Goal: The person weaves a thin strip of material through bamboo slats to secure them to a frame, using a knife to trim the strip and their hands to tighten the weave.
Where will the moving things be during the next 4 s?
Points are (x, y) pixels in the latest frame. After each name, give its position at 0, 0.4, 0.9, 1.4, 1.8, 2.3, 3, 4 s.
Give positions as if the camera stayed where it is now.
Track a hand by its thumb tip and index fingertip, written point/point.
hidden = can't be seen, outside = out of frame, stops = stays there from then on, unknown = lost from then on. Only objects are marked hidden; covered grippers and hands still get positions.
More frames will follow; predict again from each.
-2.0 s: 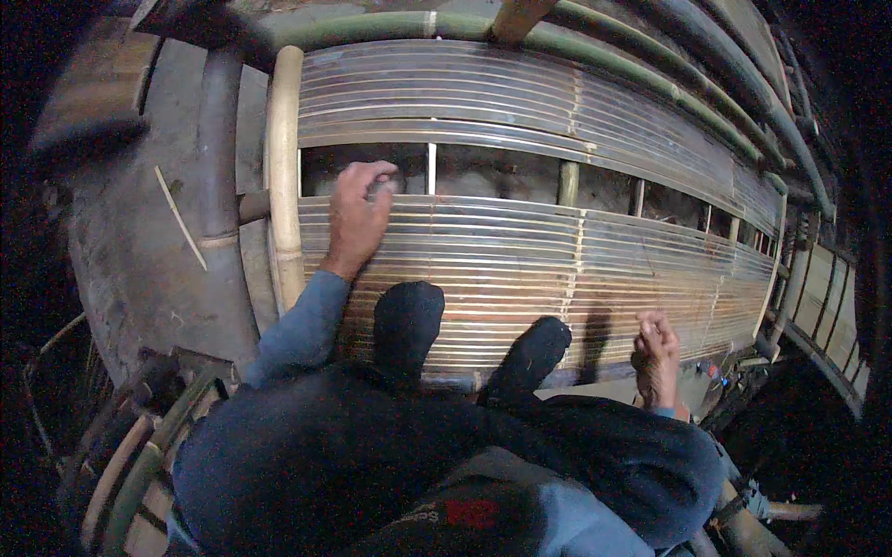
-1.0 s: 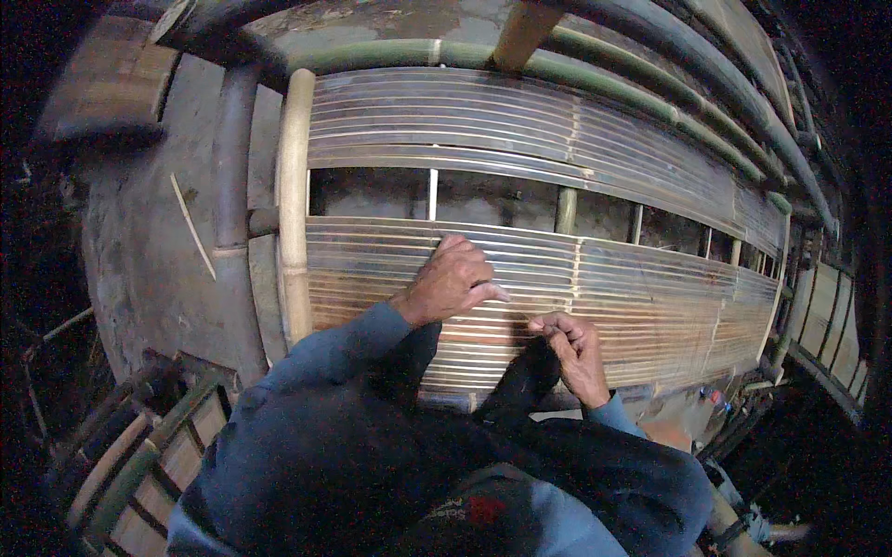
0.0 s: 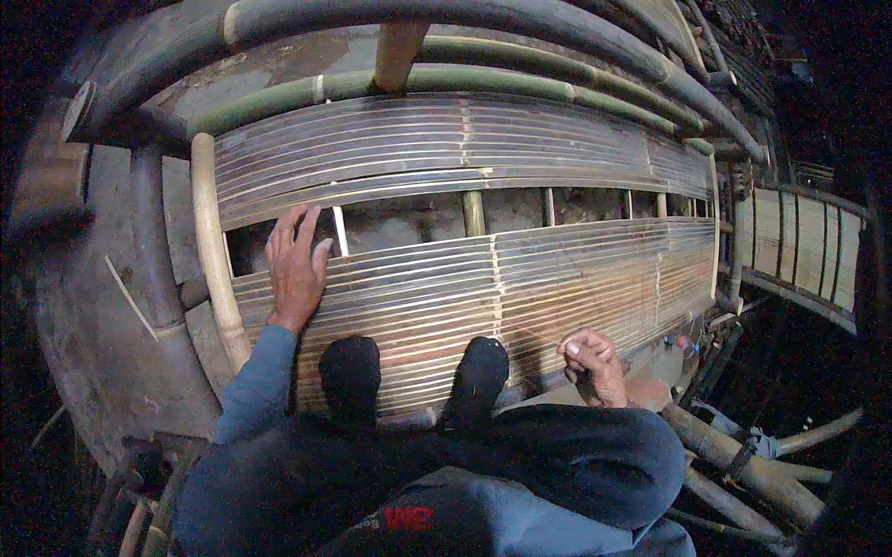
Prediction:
long thin bamboo slat: (496, 185) (496, 185) (491, 186) (493, 216) (491, 221) (484, 222) (484, 222) (525, 208)
thin orange binding strip: (546, 341) (546, 332) (557, 274) (461, 252) (364, 227) (356, 235) (586, 274) hidden
left hand: (325, 243)/(315, 206) (319, 235)/(312, 202) (321, 233)/(314, 204) (322, 241)/(323, 240) (332, 226)/(333, 213) (334, 229)/(334, 227) (342, 233)/(333, 238) (497, 218)/(490, 210)
right hand: (572, 343)/(567, 347) (580, 338)/(578, 341) (622, 273)/(613, 279) (499, 271)/(492, 253) (388, 217)/(390, 213) (365, 217)/(362, 222) (653, 291)/(643, 292) (601, 353)/(606, 355)

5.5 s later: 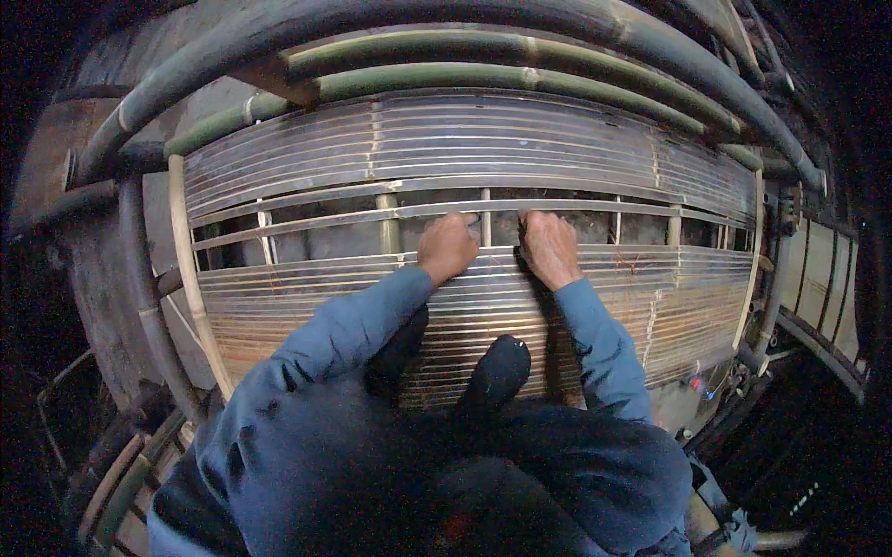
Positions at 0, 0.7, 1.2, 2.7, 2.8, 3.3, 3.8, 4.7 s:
thin orange binding strip: (499, 237) (511, 243) (539, 247) (501, 243) (500, 232) (487, 236) (512, 260) (707, 403)
left hand: (472, 236)/(472, 220) (455, 235)/(455, 238) (444, 228)/(446, 222) (469, 234)/(469, 230) (472, 236)/(472, 225) (471, 238)/(478, 228) (474, 244)/(478, 243) (475, 250)/(476, 227)
right hand: (528, 233)/(528, 225) (550, 244)/(538, 252) (583, 247)/(570, 238) (544, 264)/(537, 241) (535, 249)/(528, 234) (503, 233)/(498, 225) (545, 247)/(532, 224) (763, 461)/(766, 448)

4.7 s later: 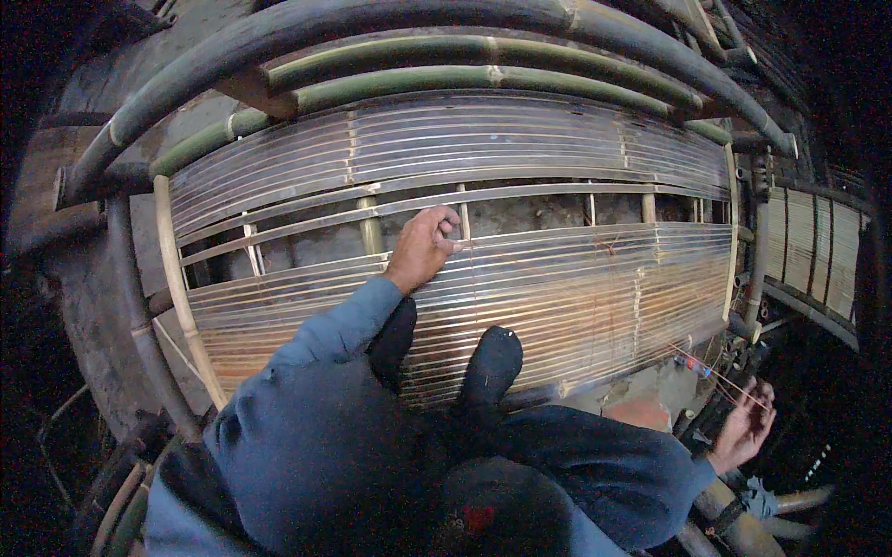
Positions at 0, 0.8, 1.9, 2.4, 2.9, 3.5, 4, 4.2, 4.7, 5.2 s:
thin orange binding strip: (704, 370) (501, 282) (463, 247) (480, 258) (494, 260) (486, 263) (473, 239) (472, 245) (477, 255) (476, 256)
left hand: (457, 245)/(456, 223) (473, 253)/(475, 241) (438, 249)/(433, 246) (454, 250)/(445, 248) (471, 260)/(469, 255) (480, 264)/(480, 258) (460, 244)/(470, 236) (464, 249)/(472, 239) (473, 255)/(470, 261) (471, 256)/(473, 261)
right hand: (770, 418)/(771, 404) (697, 448)/(690, 449) (474, 231)/(481, 235) (510, 250)/(508, 249) (532, 262)/(530, 260) (492, 266)/(493, 265) (477, 238)/(472, 242) (478, 246)/(470, 248) (486, 259)/(485, 256) (486, 259)/(483, 253)

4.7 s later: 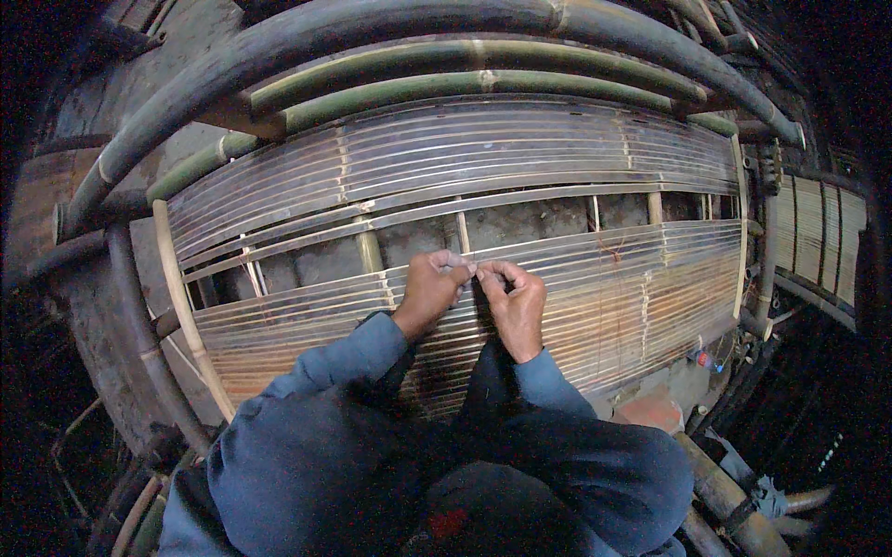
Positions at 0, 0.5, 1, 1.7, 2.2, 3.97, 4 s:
thin orange binding strip: (475, 267) (475, 269) (474, 273) (470, 290) (465, 260) (493, 292) (492, 292)
left hand: (471, 268)/(469, 273) (469, 269)/(472, 273) (466, 269)/(473, 274) (468, 298)/(471, 305) (457, 263)/(459, 256) (437, 265)/(434, 258) (438, 264)/(435, 258)
right hand: (484, 272)/(483, 269) (484, 272)/(481, 266) (479, 274)/(479, 272) (468, 320)/(466, 326) (478, 261)/(479, 271) (566, 350)/(589, 334) (559, 363)/(585, 346)

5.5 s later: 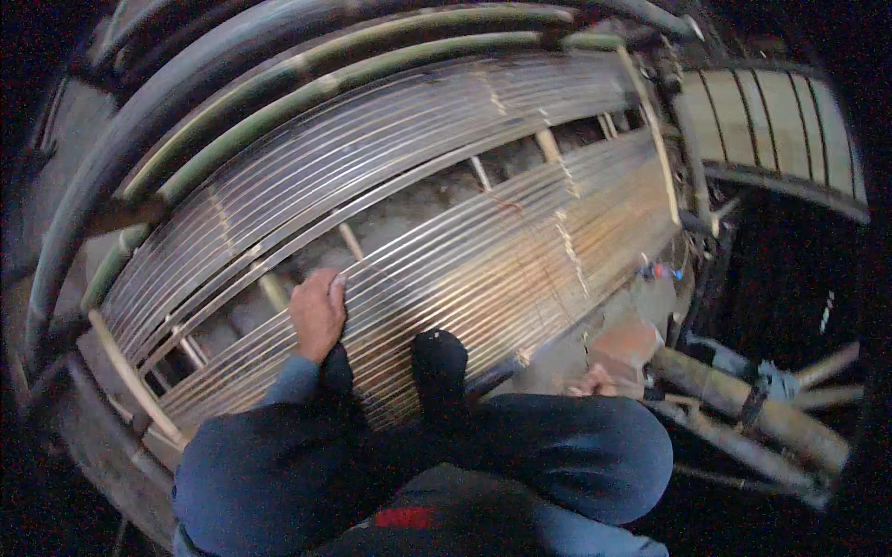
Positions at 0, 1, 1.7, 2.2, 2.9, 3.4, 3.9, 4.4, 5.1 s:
long thin bamboo slat: (323, 230) (323, 230) (323, 230) (322, 236) (338, 265) stops
thin orange binding strip: (481, 327) (562, 305) (558, 319) (525, 267) (540, 271) hidden hidden hidden hidden
thin orange binding strip: (509, 207) (509, 207) (509, 207) (509, 207) (509, 207) (512, 205) (516, 203) (519, 201) (497, 185)
left hand: (343, 278)/(337, 276) (339, 273)/(333, 278) (332, 281)/(323, 267) (298, 264)/(298, 246) (314, 278)/(311, 276) (311, 281)/(307, 280) (308, 282)/(303, 276) (452, 196)/(432, 181) (461, 191)/(452, 191)
right hand: (596, 369)/(592, 374) (731, 319)/(725, 321) (679, 337)/(673, 342) (666, 286)/(661, 292) (623, 286)/(620, 280) (685, 327)/(685, 317) (650, 267)/(651, 242) (548, 210)/(549, 210) (531, 179)/(531, 184)

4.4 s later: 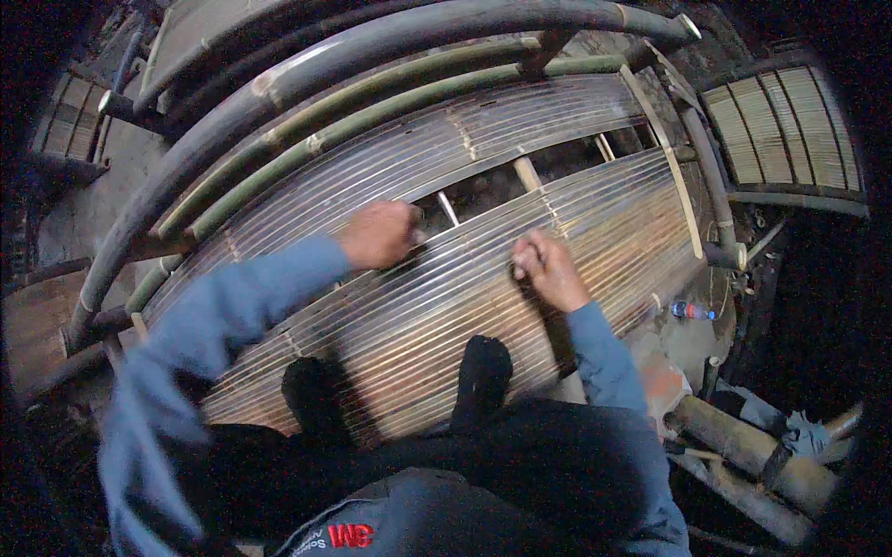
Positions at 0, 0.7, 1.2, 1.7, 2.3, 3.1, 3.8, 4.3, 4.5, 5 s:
thin orange binding strip: (491, 248) (484, 231) (460, 223) (464, 228) (615, 257) (626, 281) (647, 275) (552, 381) (540, 380) (511, 250)
left hand: (420, 245)/(406, 232) (449, 238)/(443, 238) (446, 229)/(445, 214) (443, 237)/(444, 233) (551, 251)/(543, 222) (569, 285)/(565, 262) (519, 211)/(527, 196) (443, 240)/(443, 227) (452, 244)/(460, 215) (433, 246)/(442, 211)
right hand: (523, 256)/(525, 256) (510, 225)/(511, 230) (475, 211)/(473, 207) (488, 223)/(472, 222) (757, 291)/(749, 281) (743, 299)/(740, 308) (753, 318)/(744, 326) (747, 517)/(744, 512) (702, 538)/(699, 538) (569, 281)/(576, 272)

